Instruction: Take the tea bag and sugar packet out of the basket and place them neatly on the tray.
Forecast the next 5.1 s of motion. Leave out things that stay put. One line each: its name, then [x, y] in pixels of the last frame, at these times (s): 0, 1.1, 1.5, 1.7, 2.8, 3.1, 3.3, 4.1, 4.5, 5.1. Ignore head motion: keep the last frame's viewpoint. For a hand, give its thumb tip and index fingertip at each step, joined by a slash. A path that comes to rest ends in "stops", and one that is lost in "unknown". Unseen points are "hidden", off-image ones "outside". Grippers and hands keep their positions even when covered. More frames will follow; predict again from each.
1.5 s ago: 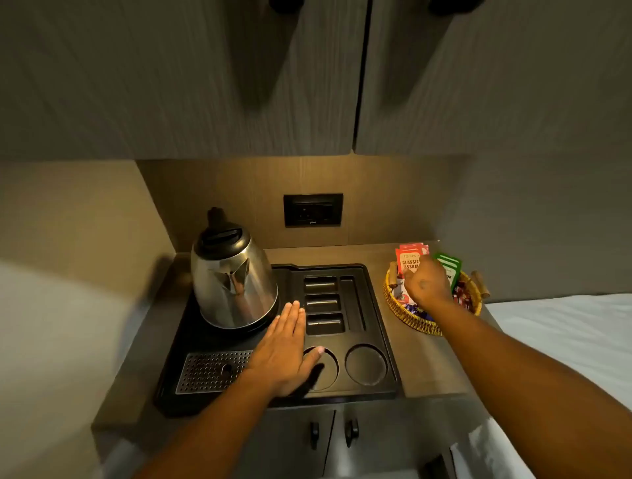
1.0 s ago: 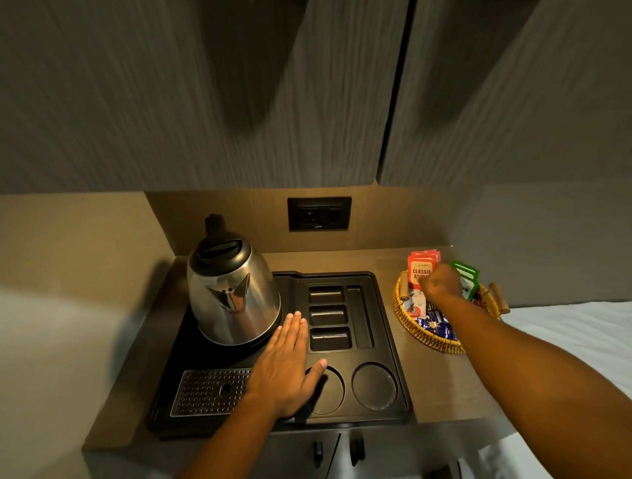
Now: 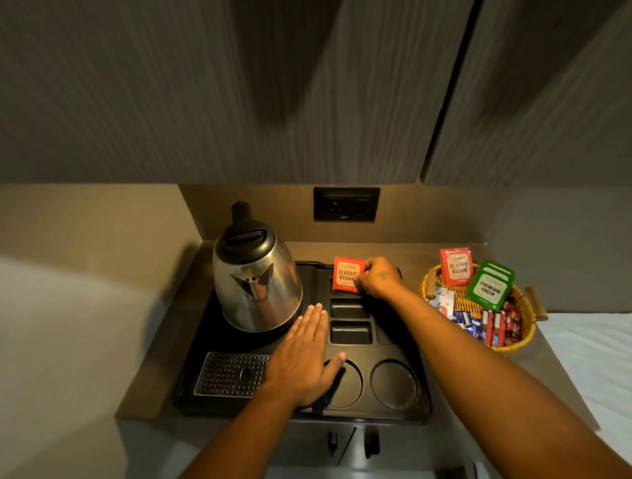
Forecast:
green Premium Green tea bag: [489, 289] [492, 285] [491, 267] [402, 272] [348, 299] stops
white sugar packet: [442, 304] [442, 304] [442, 304] [442, 304] [449, 305] [462, 294] [400, 296] [351, 330] stops
blue sachets: [464, 323] [464, 323] [464, 323] [464, 323] [464, 323] [464, 323] [464, 323] [463, 322] [458, 310] [376, 283]
right hand: [357, 277]/[359, 270] [487, 300]/[503, 272] [497, 266]/[498, 260] [411, 272]/[409, 267] [451, 308]/[451, 299] [471, 286]/[470, 284] [410, 293]/[407, 287] [459, 331]/[462, 309] [457, 312]/[456, 305] [375, 288]/[376, 288]

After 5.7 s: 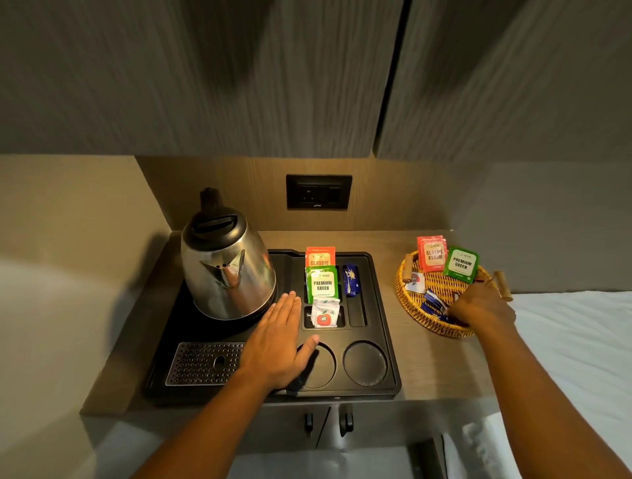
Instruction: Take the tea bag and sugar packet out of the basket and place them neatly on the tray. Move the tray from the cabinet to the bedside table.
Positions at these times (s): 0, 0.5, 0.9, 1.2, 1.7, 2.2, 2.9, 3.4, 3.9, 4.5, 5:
red Classic Assam tea bag: [320, 258] [320, 258] [320, 258] [320, 258] [320, 258] [320, 258] [336, 225] outside hidden hidden hidden
green Premium Green tea bag: [322, 283] [322, 283] [322, 283] [322, 283] [322, 283] [322, 283] [336, 258] outside hidden hidden hidden
white sugar packet: [325, 313] [325, 313] [325, 313] [325, 313] [325, 313] [325, 313] [338, 292] outside hidden hidden hidden
blue sachets: [351, 281] [351, 281] [351, 281] [351, 281] [351, 281] [351, 281] [373, 256] outside hidden hidden hidden
red coffee sachets: [460, 302] [464, 275] [350, 304] [352, 309] [352, 306] [352, 306] [377, 286] outside hidden hidden hidden
black tray: [276, 325] [276, 325] [276, 325] [276, 325] [276, 325] [283, 325] [282, 301] outside hidden hidden hidden
steel electric kettle: [227, 263] [227, 263] [227, 263] [227, 263] [227, 263] [227, 263] [224, 212] [560, 366] hidden hidden hidden
left hand: [318, 334]/[298, 292] [318, 333]/[298, 292] [316, 334]/[298, 293] [315, 333]/[297, 293] [209, 319]/[207, 327] [184, 289]/[175, 309] [155, 267]/[157, 271] [413, 370]/[391, 381] outside unknown
right hand: [448, 311]/[463, 303] [450, 280]/[465, 284] [340, 300]/[353, 297] [345, 296]/[359, 301] [372, 299]/[379, 311] [376, 292]/[381, 306] [410, 285]/[408, 292] outside unknown

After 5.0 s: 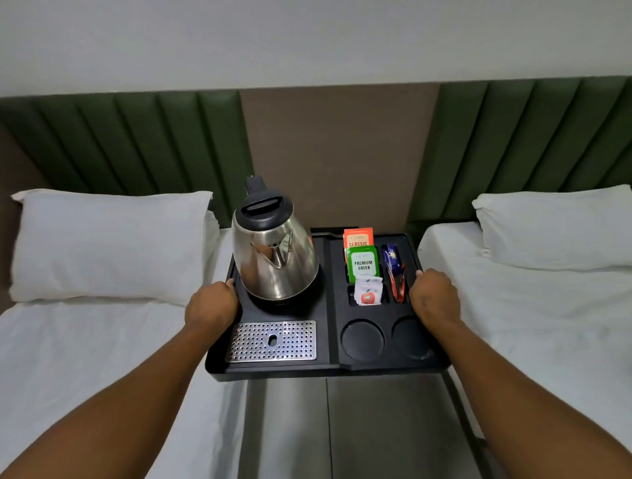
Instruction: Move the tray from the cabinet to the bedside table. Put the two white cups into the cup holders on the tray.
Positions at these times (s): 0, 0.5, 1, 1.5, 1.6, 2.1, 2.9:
red Classic Assam tea bag: [358, 239] [344, 227] [336, 253] stops
green Premium Green tea bag: [362, 264] [346, 240] [338, 264] stops
white sugar packet: [368, 291] [348, 256] [341, 276] [339, 269] stops
blue sachets: [391, 260] [362, 239] [350, 262] stops
red coffee sachets: [397, 285] [364, 253] [352, 272] [350, 267] stops
black tray: [326, 302] [323, 255] [323, 274] [322, 269] stops
steel electric kettle: [274, 246] [298, 229] [300, 256] stops
white cup: [377, 271] [377, 271] [377, 271] [377, 271] [377, 271] [380, 269] [337, 287]
white cup: [389, 262] [389, 262] [389, 262] [389, 262] [389, 262] [386, 261] [352, 283]
left hand: [229, 278]/[225, 297] [276, 242]/[273, 253] [280, 282]/[282, 281] [288, 270]/[281, 278] [317, 276]/[307, 280] [379, 274]/[376, 263] [344, 292]/[334, 279]
right hand: [423, 274]/[423, 288] [374, 245]/[374, 254] [362, 266]/[363, 274] [367, 262]/[367, 264] [380, 259]/[381, 255] [383, 269]/[388, 257] [347, 291]/[354, 278]

